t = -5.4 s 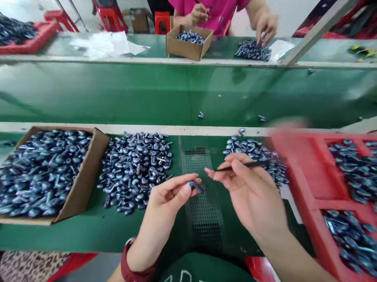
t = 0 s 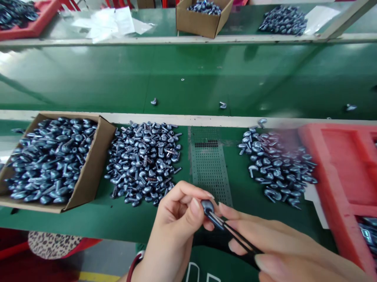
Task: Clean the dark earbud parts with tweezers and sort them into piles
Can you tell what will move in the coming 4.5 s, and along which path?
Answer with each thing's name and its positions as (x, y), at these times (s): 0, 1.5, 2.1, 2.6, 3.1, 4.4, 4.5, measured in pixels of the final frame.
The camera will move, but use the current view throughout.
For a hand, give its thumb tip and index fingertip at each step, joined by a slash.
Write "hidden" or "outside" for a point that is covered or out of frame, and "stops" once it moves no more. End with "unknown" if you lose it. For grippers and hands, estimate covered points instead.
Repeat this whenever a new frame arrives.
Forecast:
black tweezers: hidden hidden hidden (260, 180) (230, 139) stops
dark blue earbud shell: (210, 211) (207, 201) (208, 201) hidden hidden hidden hidden
left hand: (203, 197)/(209, 201) (207, 203)/(196, 197) (209, 204)/(195, 198) (144, 145)/(139, 136) (147, 90)/(144, 87) (216, 173)/(220, 173) (217, 173)/(221, 173)

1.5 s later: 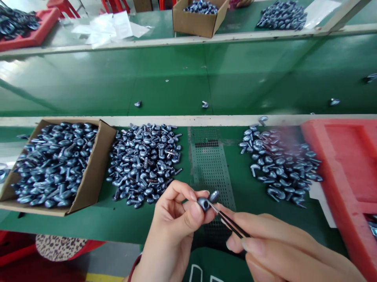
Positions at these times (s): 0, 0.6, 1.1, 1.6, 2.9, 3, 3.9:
black tweezers: hidden hidden (260, 179) (230, 138) (235, 138) (233, 137) (328, 192)
dark blue earbud shell: (138, 104) (138, 104) (138, 104) hidden hidden hidden (222, 204)
left hand: (207, 204)/(195, 199) (208, 205)/(194, 199) (143, 147)/(138, 138) (145, 92)/(142, 90) (217, 173)/(221, 173) (217, 173)/(222, 173) (214, 192)/(227, 198)

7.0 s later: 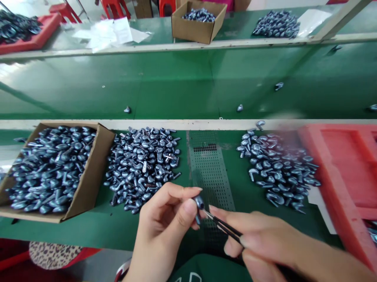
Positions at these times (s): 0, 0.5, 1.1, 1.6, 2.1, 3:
black tweezers: hidden (271, 193) (238, 143) (236, 142) (235, 142) (261, 161)
dark blue earbud shell: (127, 110) (155, 125) (192, 146) hidden hidden (210, 205)
left hand: (199, 196)/(200, 190) (127, 119)/(127, 113) (191, 147)/(191, 143) (221, 185)/(223, 191) (223, 189)/(223, 196) (213, 187)/(222, 189)

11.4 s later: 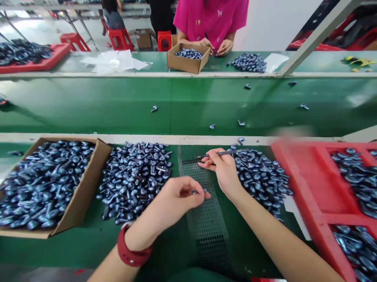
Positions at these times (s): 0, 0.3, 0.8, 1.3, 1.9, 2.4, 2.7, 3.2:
black tweezers: (216, 154) (217, 154) (216, 154) (221, 157) (260, 214) (256, 218) stops
dark blue earbud shell: (194, 192) (195, 187) (196, 186) (195, 188) (198, 215) (197, 218) stops
left hand: (200, 191)/(203, 193) (198, 188)/(201, 186) (198, 188)/(201, 184) (199, 189)/(202, 184) (202, 211)/(204, 205) (203, 216)/(202, 208) stops
right hand: (209, 148)/(206, 151) (210, 149)/(207, 152) (209, 150)/(209, 152) (214, 153)/(214, 154) (243, 207)/(235, 205) (244, 214)/(237, 212) (246, 216)/(238, 216) (246, 218)/(240, 215)

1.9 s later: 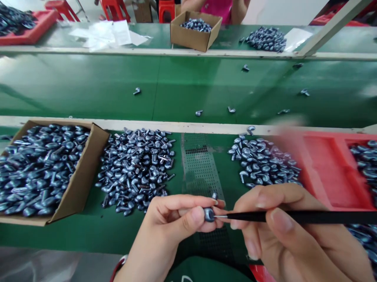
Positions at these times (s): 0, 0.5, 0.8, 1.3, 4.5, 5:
black tweezers: (297, 217) (292, 222) (289, 225) (288, 223) hidden (238, 182)
dark blue earbud shell: (210, 212) (210, 216) (210, 217) (211, 216) (199, 212) hidden
left hand: (214, 207)/(217, 200) (216, 213)/(215, 203) (216, 216)/(215, 206) (213, 213)/(216, 204) (210, 218)/(199, 209) (134, 156)/(134, 144)
right hand: (269, 206)/(259, 203) (271, 214)/(262, 212) (275, 217)/(264, 216) (275, 219)/(268, 216) unknown

